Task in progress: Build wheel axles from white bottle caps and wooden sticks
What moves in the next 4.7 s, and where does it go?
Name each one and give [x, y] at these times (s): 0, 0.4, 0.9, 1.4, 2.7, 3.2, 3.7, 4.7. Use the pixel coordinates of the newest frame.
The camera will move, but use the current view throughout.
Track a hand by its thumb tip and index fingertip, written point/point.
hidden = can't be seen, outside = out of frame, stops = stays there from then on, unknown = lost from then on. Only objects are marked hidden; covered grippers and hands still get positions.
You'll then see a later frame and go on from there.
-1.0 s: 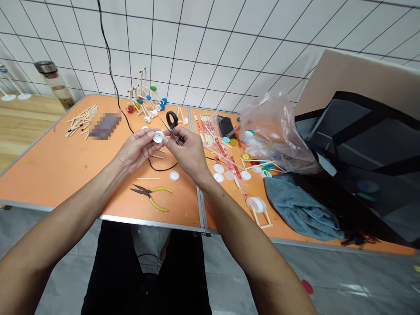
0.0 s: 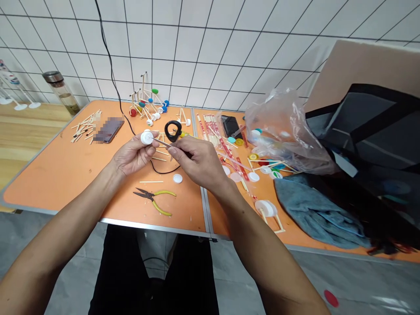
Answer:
black-handled scissors: [173, 144] [170, 146] [169, 147] [168, 147] [164, 149] [163, 150] [164, 149] [171, 142]
left hand: [155, 140]/[156, 129] [150, 142]/[147, 135] [155, 142]/[146, 139] [158, 143]/[148, 140] [159, 145]/[160, 136] [155, 143]/[158, 140] [156, 144]/[160, 137] [153, 139]/[154, 135]
right hand: [166, 145]/[170, 158] [165, 147]/[167, 160] [165, 148]/[166, 160] [165, 149]/[167, 161] [164, 150]/[165, 155] [166, 153]/[164, 155] [166, 151]/[166, 155] [173, 147]/[166, 149]

